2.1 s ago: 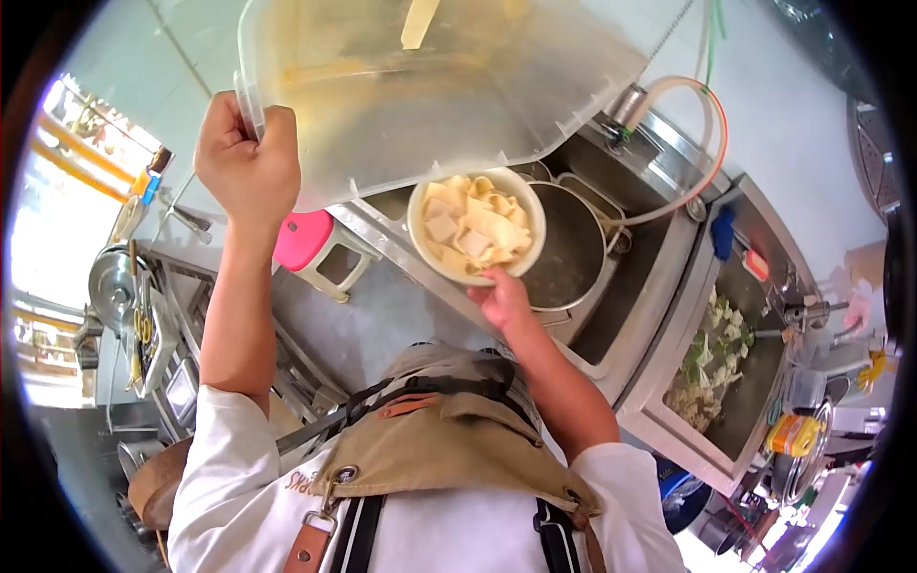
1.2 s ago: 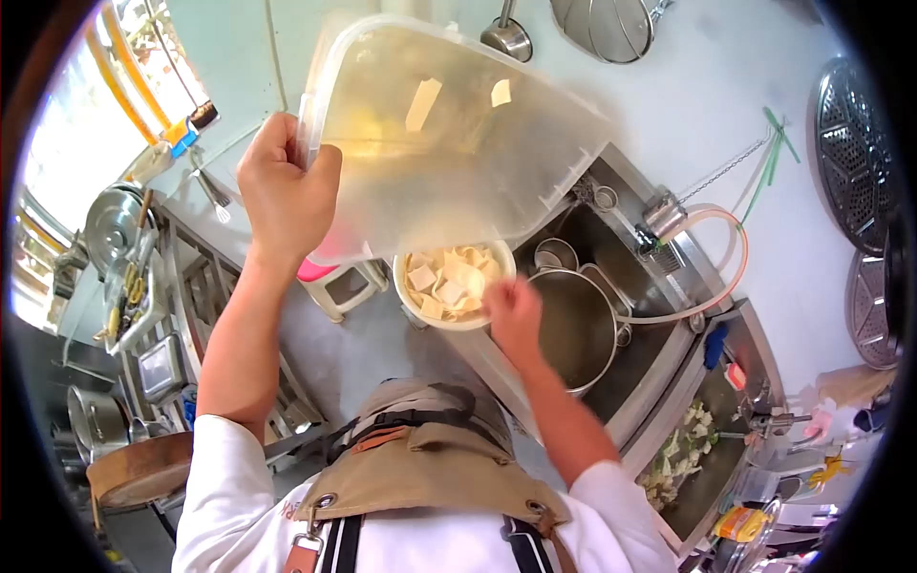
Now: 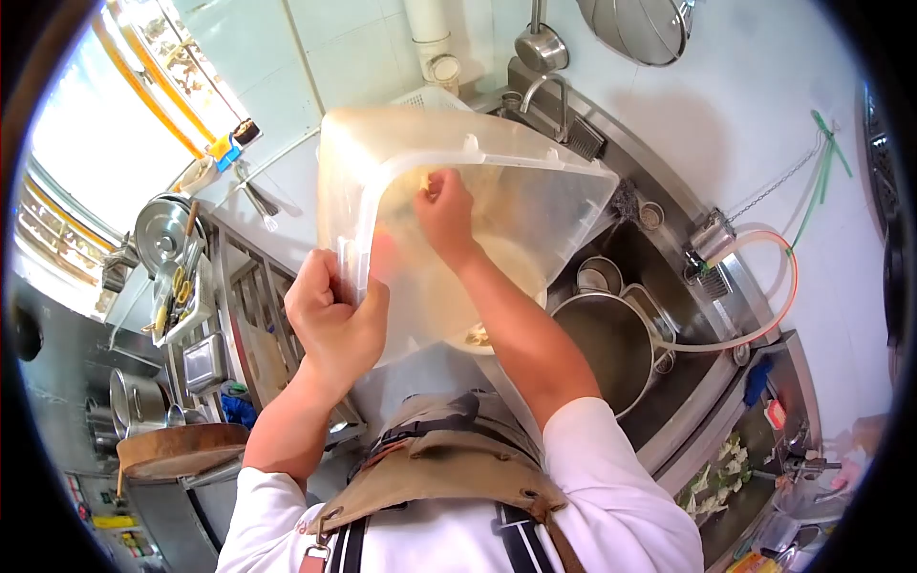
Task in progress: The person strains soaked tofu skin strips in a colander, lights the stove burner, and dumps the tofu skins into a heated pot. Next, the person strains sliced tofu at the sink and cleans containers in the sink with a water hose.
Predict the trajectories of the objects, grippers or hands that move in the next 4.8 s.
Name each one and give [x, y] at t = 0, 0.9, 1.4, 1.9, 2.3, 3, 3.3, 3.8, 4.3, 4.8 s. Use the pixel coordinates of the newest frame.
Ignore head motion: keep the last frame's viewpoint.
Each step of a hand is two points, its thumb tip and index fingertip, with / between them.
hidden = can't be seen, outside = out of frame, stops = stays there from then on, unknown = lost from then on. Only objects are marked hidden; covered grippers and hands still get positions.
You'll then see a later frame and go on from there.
translucent plastic bin: [444, 218] [421, 201] [352, 215] [358, 199] [286, 290] [249, 273] hidden hidden hidden hidden
left hand: [361, 271]/[350, 278] [354, 287]/[331, 306] [328, 294]/[316, 304] [300, 332]/[286, 344] [230, 324]/[237, 330] [318, 438]/[325, 446] [346, 464]/[357, 473] [329, 430]/[333, 435] [357, 393]/[359, 395] [390, 386]/[392, 390]
right hand: [423, 194]/[432, 182] [426, 214]/[429, 202] [507, 274]/[517, 258] [538, 197]/[533, 191] [366, 213]/[367, 217] [255, 270]/[258, 268] [242, 279]/[243, 279] [267, 285]/[269, 290] [581, 277]/[589, 266] [543, 369]/[551, 362]

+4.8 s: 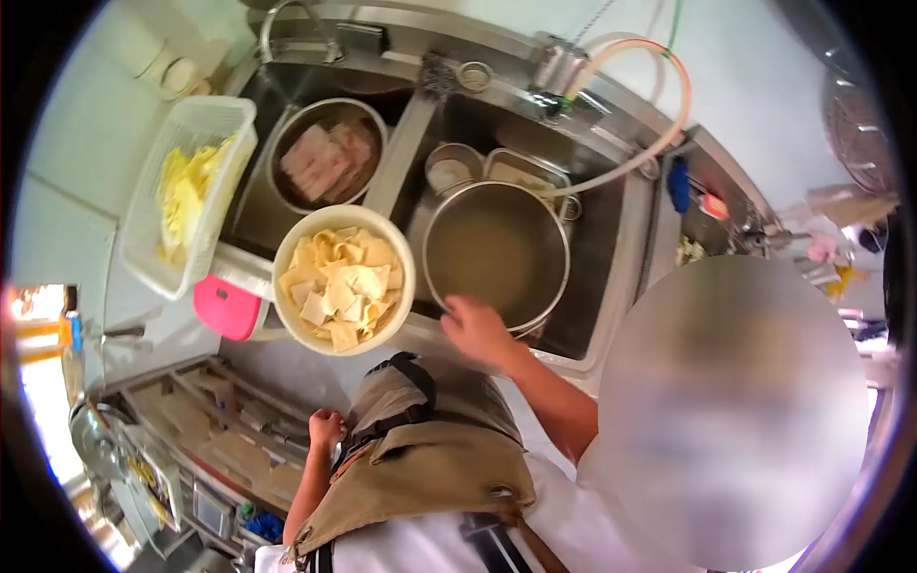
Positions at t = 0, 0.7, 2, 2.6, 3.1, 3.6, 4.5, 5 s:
cream bowl of sliced tofu: [344, 279] [340, 281] [747, 379] [742, 399] [739, 399] stops
left hand: [336, 413]/[341, 414] [277, 323]/[288, 321] [537, 390]/[532, 384] [609, 395]/[601, 388] [611, 393]/[604, 386] [551, 387]/[540, 380] [471, 184]/[454, 181] [485, 180]/[474, 189]
right hand: [450, 317]/[454, 301] [432, 298]/[442, 289] [737, 408]/[734, 404] [739, 426]/[738, 422] [737, 427]/[730, 428] [695, 353]/[695, 341] [545, 294]/[535, 302] [565, 287]/[546, 292]

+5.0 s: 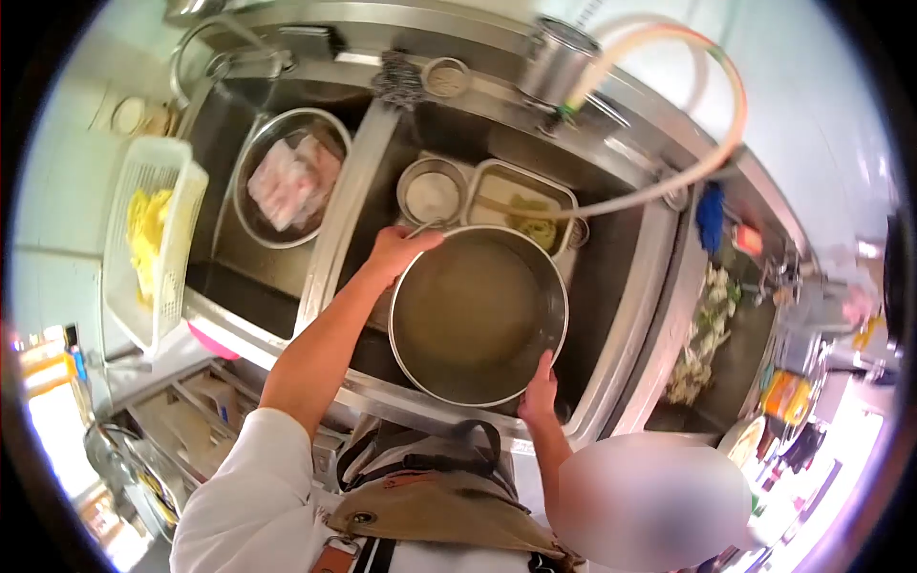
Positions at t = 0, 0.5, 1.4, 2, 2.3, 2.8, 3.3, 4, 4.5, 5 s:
large steel stockpot: [477, 315] [519, 315] [490, 313] [462, 308] [469, 320] [413, 316] [307, 334] [310, 340] [481, 342] [523, 315]
translucent hose with red stripe: [736, 129] [736, 129] [736, 129] [736, 129] [736, 129] [736, 129] [736, 129] [731, 132] [803, 231] [823, 281]
left hand: [439, 236]/[431, 243] [499, 238]/[480, 230] [561, 220]/[519, 187] [621, 286]/[590, 238] [625, 271]/[594, 227] [210, 346]/[201, 297] [185, 441]/[187, 381] [195, 442]/[177, 377] [374, 320]/[327, 262] [423, 266]/[400, 236]
right hand: [550, 353]/[531, 351] [578, 333]/[543, 330] [518, 315]/[479, 321] [471, 325]/[432, 333] [452, 321]/[410, 331] [535, 255]/[483, 277] [503, 113]/[527, 88] [582, 196]/[576, 203] [756, 274]/[736, 303] [807, 322]/[780, 344]

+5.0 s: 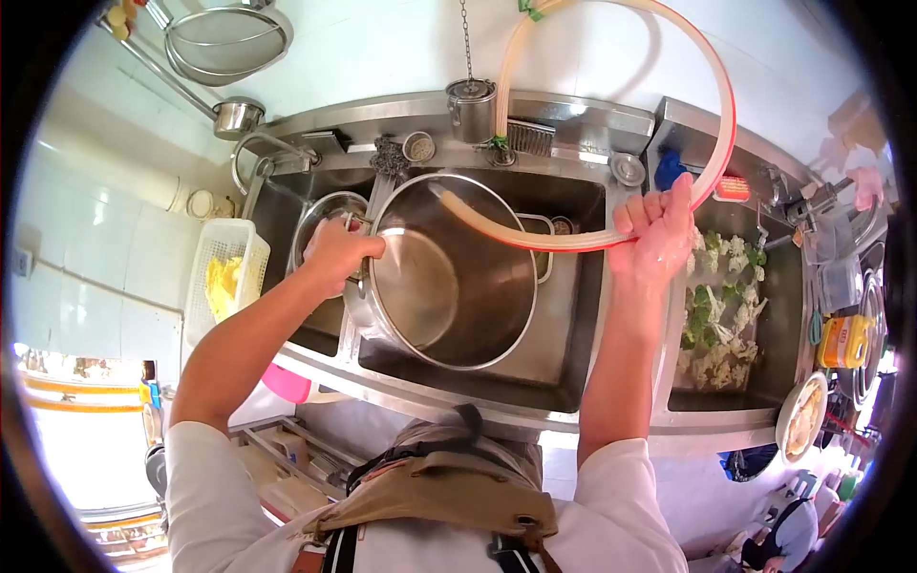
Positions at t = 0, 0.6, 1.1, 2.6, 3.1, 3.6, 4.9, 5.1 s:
large steel stockpot: [444, 272] [448, 262] [438, 249] [449, 283] [387, 261] [398, 249] [439, 344] [460, 325]
translucent hose with red stripe: [724, 143] [697, 155] [681, 177] [740, 172] [674, 169] [276, 150] stops
white basket of cabbage: [225, 279] [225, 279] [225, 279] [225, 279] [225, 279] [225, 279] [251, 328] [300, 349]
left hand: [373, 249]/[362, 237] [433, 249]/[400, 226] [468, 264]/[429, 243] [432, 380]/[426, 347] [419, 385]/[388, 353] [401, 388]/[387, 390] [234, 392]/[240, 384] [283, 425]/[287, 413]
right hand: [689, 178]/[669, 215] [673, 222]/[657, 260] [654, 242]/[647, 273] [755, 53]/[754, 81] [617, 281]/[622, 280] [513, 296]/[508, 266] [465, 415]/[477, 344] [495, 381]/[488, 330]

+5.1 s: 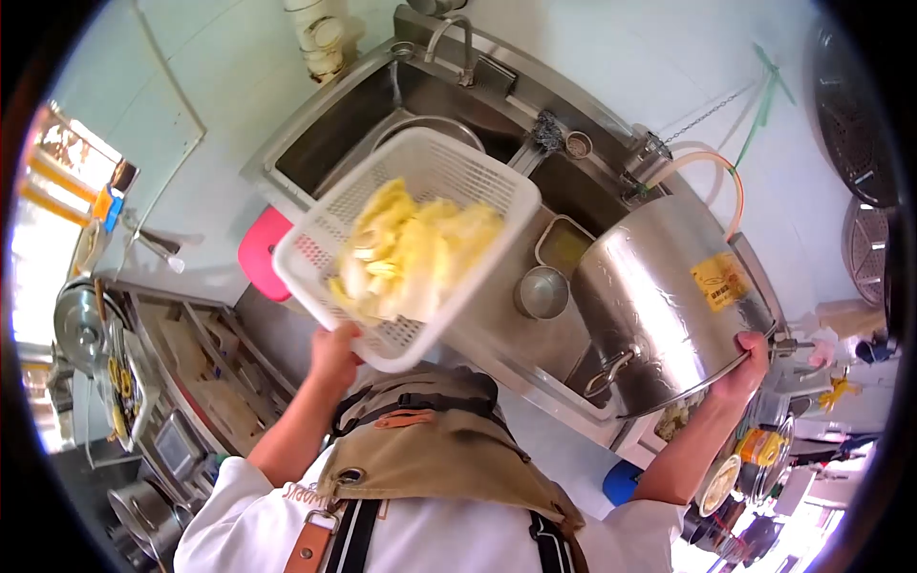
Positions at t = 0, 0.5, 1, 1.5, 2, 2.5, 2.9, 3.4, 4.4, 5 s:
large steel stockpot: [671, 304] [697, 273] [668, 132] [269, 81] [276, 94] [276, 86] [271, 81] [267, 92] stops
translucent hose with red stripe: [739, 198] [739, 198] [739, 198] [739, 198] [739, 198] [739, 198] [739, 198] [739, 198] [732, 257] [755, 260]
white basket of cabbage: [407, 248] [446, 262] stops
left hand: [354, 328]/[354, 314] [407, 354]/[405, 347] [391, 217]/[359, 174] [221, 168]/[261, 157] [238, 164]/[270, 157] [250, 151]/[273, 141] [245, 140]/[265, 129] [288, 157]/[294, 158] [560, 304]/[553, 308] [543, 280]/[548, 284]
right hand: [747, 334]/[740, 312] [774, 302]/[769, 299] [763, 198]/[753, 148] [215, 119]/[219, 114] [233, 111]/[231, 113] [252, 103]/[252, 104] [244, 99]/[241, 92] [599, 187]/[600, 188] [688, 280]/[681, 290] [721, 285]/[715, 295]

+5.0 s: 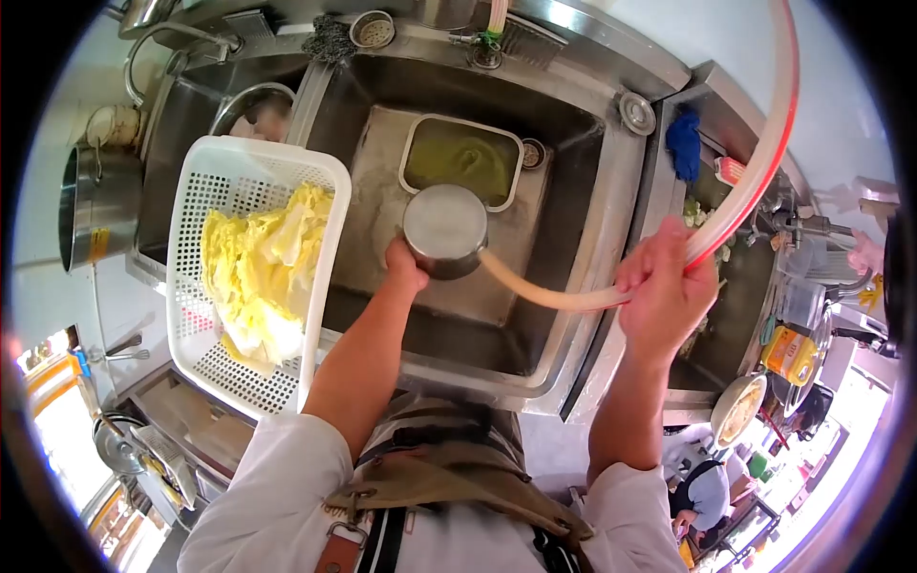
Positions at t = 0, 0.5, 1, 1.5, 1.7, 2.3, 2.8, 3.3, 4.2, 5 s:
translucent hose with red stripe: [767, 150] [798, 189] [774, 194] [833, 103] [830, 81] [756, 178] hidden hidden hidden hidden
small round steel container: [446, 231] [452, 244] [443, 227] [440, 257] [440, 262] [431, 285] [222, 426] [136, 488] [196, 527] [213, 491]
rectangular steel pan: [214, 490] [214, 490] [214, 490] [214, 490] [214, 490] [214, 490] [214, 490] [214, 490] [201, 469] [187, 411]
left hand: [407, 226]/[421, 224] [464, 235]/[459, 235] [449, 276]/[449, 274] [437, 253]/[436, 257] [403, 244]/[424, 253] [412, 251]/[431, 255] unknown
right hand: [673, 221]/[657, 248] [694, 237]/[671, 275] [635, 236]/[622, 264] [653, 241]/[635, 276] [652, 249]/[632, 286] [657, 228]/[649, 225] unknown

